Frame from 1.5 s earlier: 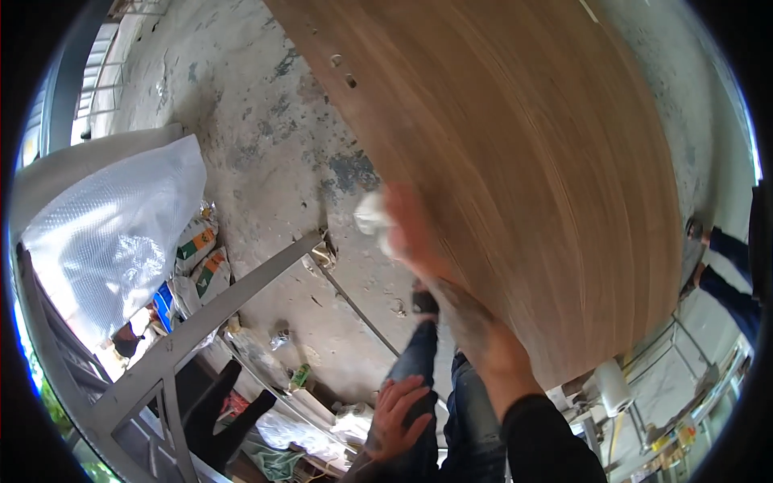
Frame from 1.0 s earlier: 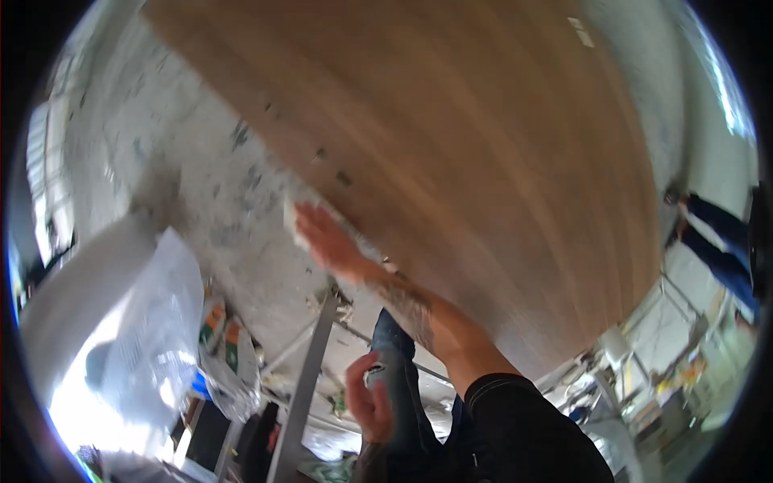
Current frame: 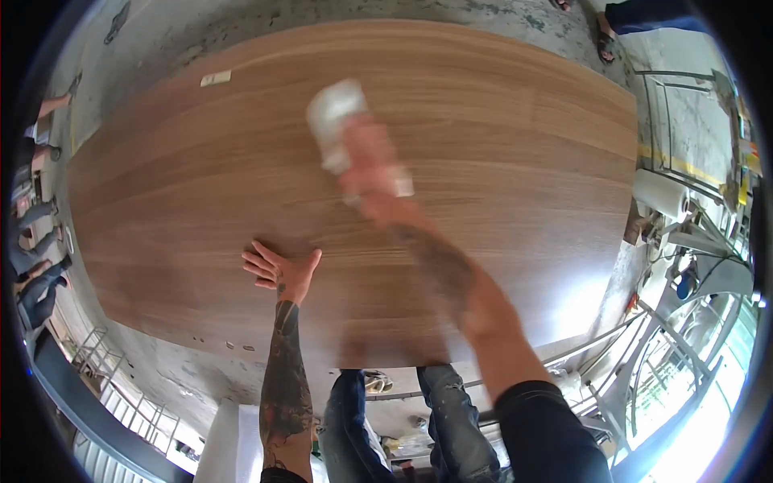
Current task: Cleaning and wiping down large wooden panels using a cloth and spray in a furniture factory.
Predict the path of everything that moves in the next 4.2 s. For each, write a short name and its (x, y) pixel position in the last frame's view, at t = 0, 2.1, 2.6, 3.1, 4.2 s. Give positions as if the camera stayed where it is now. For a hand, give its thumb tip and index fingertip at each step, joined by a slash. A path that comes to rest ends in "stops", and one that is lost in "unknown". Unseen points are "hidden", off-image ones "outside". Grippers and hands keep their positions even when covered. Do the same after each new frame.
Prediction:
white wiping cloth: (337, 118) (209, 284) (295, 181) (599, 257) (256, 247)
left hand: (313, 255)/(248, 249) (275, 422)/(264, 408) (238, 423)/(232, 410) (251, 410)/(246, 399) (232, 419)/(227, 405)
right hand: (365, 176)/(368, 139) (238, 285)/(226, 267) (328, 231)/(326, 236) (584, 267)/(589, 246) (279, 292)/(274, 273)

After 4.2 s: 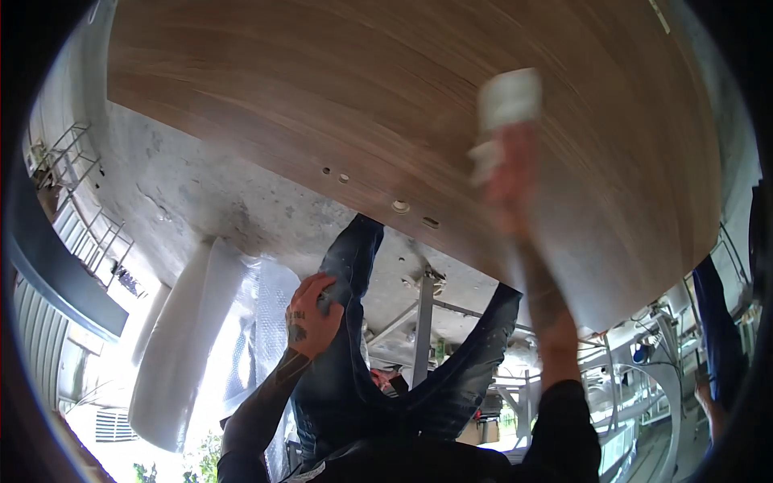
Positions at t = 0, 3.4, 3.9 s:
white wiping cloth: (507, 106) (147, 81) (511, 82)
left hand: (340, 301)/(339, 277) (191, 225)/(192, 203) (208, 172)/(202, 134)
right hand: (502, 169)/(510, 147) (161, 101)/(159, 95) (481, 120)/(516, 96)

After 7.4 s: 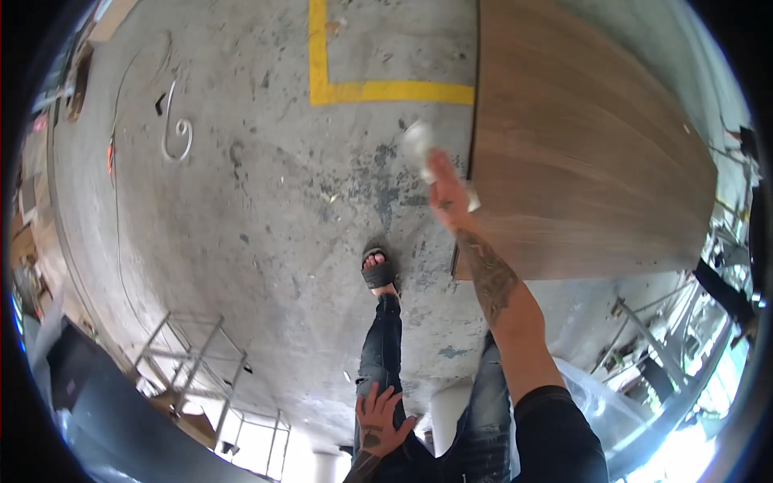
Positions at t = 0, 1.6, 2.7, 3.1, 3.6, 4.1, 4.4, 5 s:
white wiping cloth: (422, 145) (577, 49) (523, 99) (525, 105) stops
left hand: (415, 418)/(403, 394) outside outside/(562, 0) (552, 23)/(556, 23) stops
right hand: (448, 188)/(445, 169) (538, 48)/(553, 40) (490, 71)/(515, 77) (494, 75)/(516, 86) (495, 74)/(518, 86) unknown

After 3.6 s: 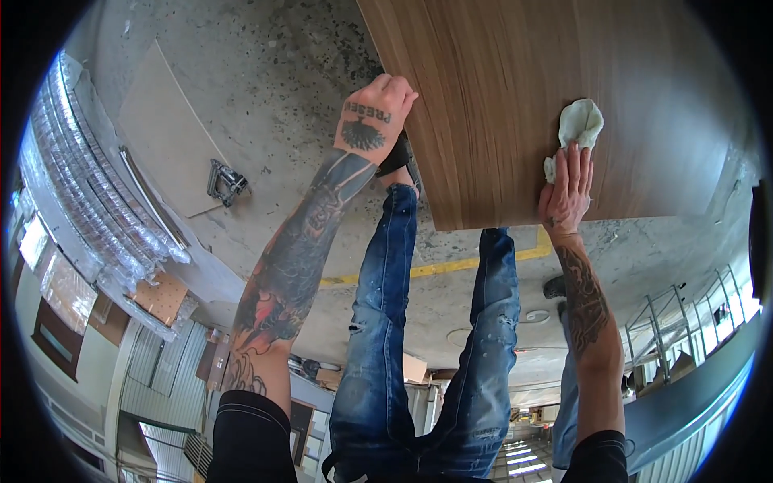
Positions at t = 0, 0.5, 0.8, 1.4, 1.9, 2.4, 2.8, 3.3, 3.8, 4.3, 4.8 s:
white wiping cloth: (580, 127) (580, 126) (580, 125) (581, 125) (577, 123) (430, 164) outside (547, 231) (422, 318) outside outside
left hand: (413, 96)/(402, 96) (413, 95)/(400, 97) (414, 92)/(400, 94) (415, 91)/(401, 93) (410, 89)/(395, 92) (396, 313)/(391, 302) (401, 331)/(392, 317) (377, 301)/(372, 287) (388, 320)/(386, 307) outside/(365, 459) outside

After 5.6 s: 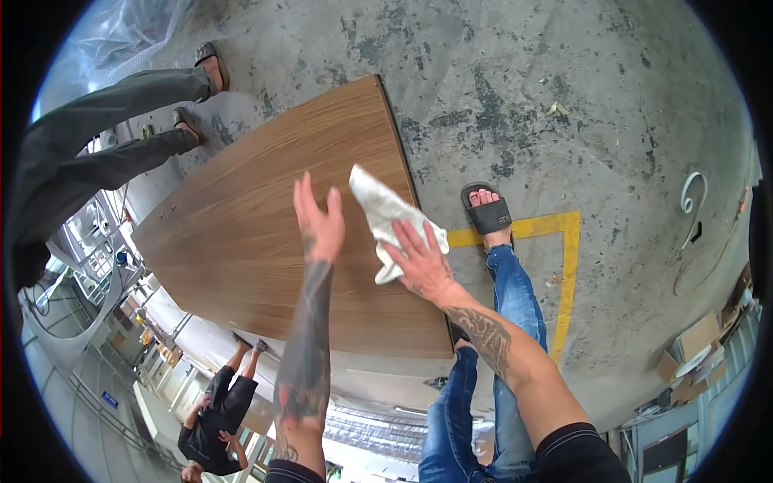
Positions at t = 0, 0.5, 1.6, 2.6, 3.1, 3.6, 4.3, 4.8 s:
white wiping cloth: (389, 215) (352, 63) (576, 376) outside (214, 425) (179, 397) (157, 377) (140, 349)
left hand: (338, 192)/(309, 175) (346, 161)/(320, 150) (416, 415)/(414, 400) outside/(253, 463) (217, 419)/(211, 412) (185, 397)/(181, 389) (158, 383)/(157, 372) (141, 365)/(140, 354)
right hand: (401, 269)/(385, 242) (376, 107)/(360, 77) (580, 382)/(581, 368) outside (215, 434)/(216, 434) (183, 405)/(173, 401) (163, 383)/(153, 373) (140, 343)/(143, 340)

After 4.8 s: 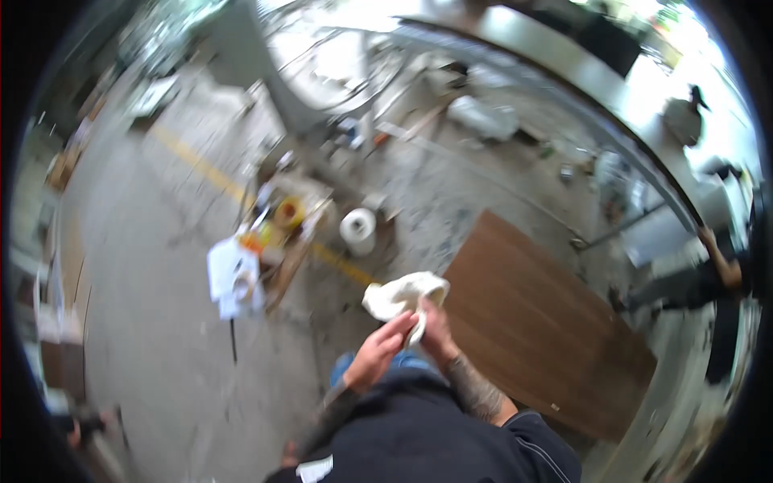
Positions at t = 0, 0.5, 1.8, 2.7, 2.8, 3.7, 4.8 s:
white wiping cloth: (405, 297) (415, 259) (324, 233) (333, 242) (331, 245) (320, 237) (438, 249)
clear plastic bottle of yellow liquid: (268, 238) (268, 238) (268, 238) (268, 238) (268, 238) (276, 241) (384, 213)
left hand: (399, 336)/(411, 312) (279, 258)/(272, 254) (258, 226)/(253, 214) (241, 224)/(241, 218) (244, 230)/(244, 224) (279, 251)/(281, 230) (384, 234)/(397, 192)
right hand: (423, 296)/(412, 292) (422, 261)/(424, 254) (330, 242)/(330, 220) (343, 249)/(337, 229) (342, 249)/(336, 232) (319, 251)/(322, 230) (449, 254)/(444, 248)

